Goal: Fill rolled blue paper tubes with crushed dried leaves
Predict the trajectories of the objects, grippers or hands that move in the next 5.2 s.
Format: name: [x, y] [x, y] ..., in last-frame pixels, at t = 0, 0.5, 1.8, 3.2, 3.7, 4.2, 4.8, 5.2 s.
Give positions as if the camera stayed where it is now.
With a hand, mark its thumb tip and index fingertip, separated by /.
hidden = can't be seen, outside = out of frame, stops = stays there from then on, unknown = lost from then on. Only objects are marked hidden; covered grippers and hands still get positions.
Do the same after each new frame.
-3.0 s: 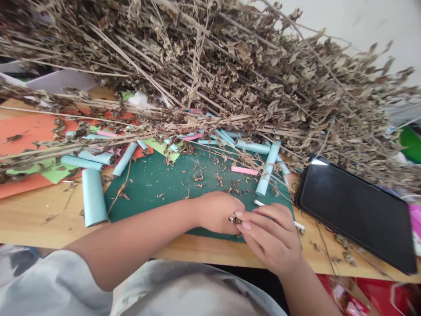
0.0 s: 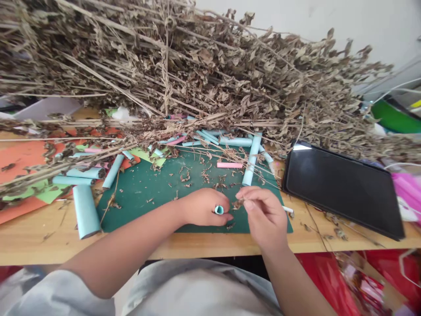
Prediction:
small rolled blue paper tube: [218, 210] [214, 210] [212, 211] [249, 206] [229, 199] [193, 196] [199, 198] [197, 200]
curled dried leaf piece: hidden hidden hidden [264, 192] [241, 177] [207, 173] [204, 186] [207, 194]
left hand: [231, 218]/[218, 221] [225, 223]/[220, 221] [214, 185]/[213, 183] [264, 196]/[257, 193] [245, 174]/[237, 168] [203, 175]/[197, 169] [197, 188]/[201, 185] [202, 193]/[204, 192]
right hand: [242, 199]/[239, 199] [219, 215]/[220, 209] [210, 213]/[205, 206] [245, 211]/[241, 205] [228, 205]/[223, 197] [196, 202]/[192, 199] stops

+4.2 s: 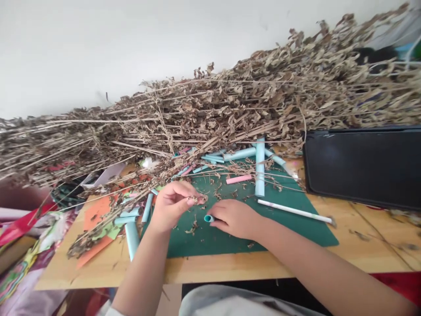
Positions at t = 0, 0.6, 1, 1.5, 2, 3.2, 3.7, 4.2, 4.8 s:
small rolled blue paper tube: [209, 219] [215, 219] stops
curled dried leaf piece: [200, 199] [206, 209] [213, 215] [214, 221] [214, 215] [217, 217] [216, 216] hidden hidden
left hand: [197, 202]/[191, 198] [202, 212]/[202, 209] [209, 215]/[209, 214] [208, 220]/[210, 220] [206, 215]/[210, 217] [211, 219]/[218, 220] [212, 220]/[217, 220] [210, 215]/[215, 217] [209, 217]/[219, 218]

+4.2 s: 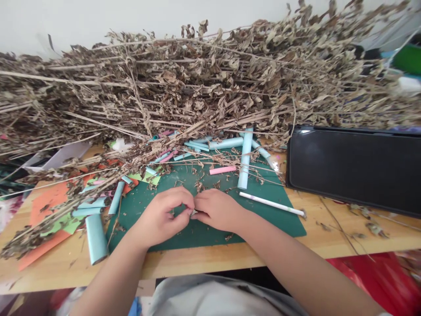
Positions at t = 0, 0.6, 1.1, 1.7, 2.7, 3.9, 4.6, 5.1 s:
left hand: [187, 209]/[192, 212] [186, 212]/[197, 213] [186, 215]/[195, 217] [189, 206]/[191, 204] [196, 222]/[189, 221] [185, 208]/[182, 207] [188, 203]/[187, 205] [192, 208]/[192, 208]

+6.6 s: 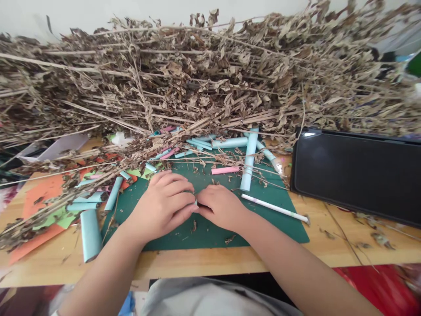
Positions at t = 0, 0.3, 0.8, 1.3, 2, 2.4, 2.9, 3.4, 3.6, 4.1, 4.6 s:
left hand: [193, 206]/[194, 203] [185, 206]/[190, 203] [191, 206]/[193, 201] [191, 208]/[196, 203] [193, 215]/[195, 205] [185, 221]/[185, 221] [195, 228]/[193, 231] [188, 201]/[190, 201] [189, 199]/[191, 197] [184, 210]/[194, 203] [192, 214]/[194, 205]

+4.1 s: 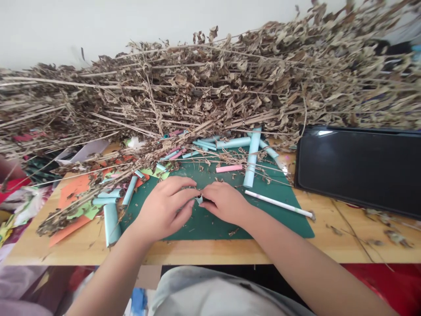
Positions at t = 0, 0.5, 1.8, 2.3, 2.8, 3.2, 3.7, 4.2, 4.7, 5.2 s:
left hand: [189, 201]/[199, 195] [197, 205]/[199, 198] [236, 185]/[233, 186] [227, 175]/[223, 178] [176, 186]/[184, 183] [183, 184]/[184, 185] [195, 188]/[197, 186] [190, 199]/[200, 194] [189, 205]/[198, 195] [189, 208]/[196, 204]

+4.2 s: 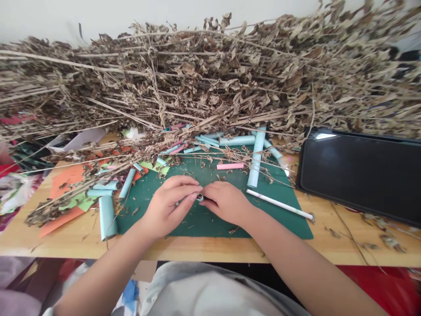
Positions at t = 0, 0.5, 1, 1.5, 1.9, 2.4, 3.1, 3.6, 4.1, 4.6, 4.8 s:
left hand: [193, 195]/[204, 190] [191, 201]/[201, 191] [190, 204]/[199, 201] [196, 205]/[199, 199] [195, 207]/[197, 201] [196, 214]/[196, 208] [188, 188]/[185, 184] [191, 195]/[195, 191] [198, 197]/[201, 196] [192, 197]/[194, 198] [192, 196]/[195, 196]

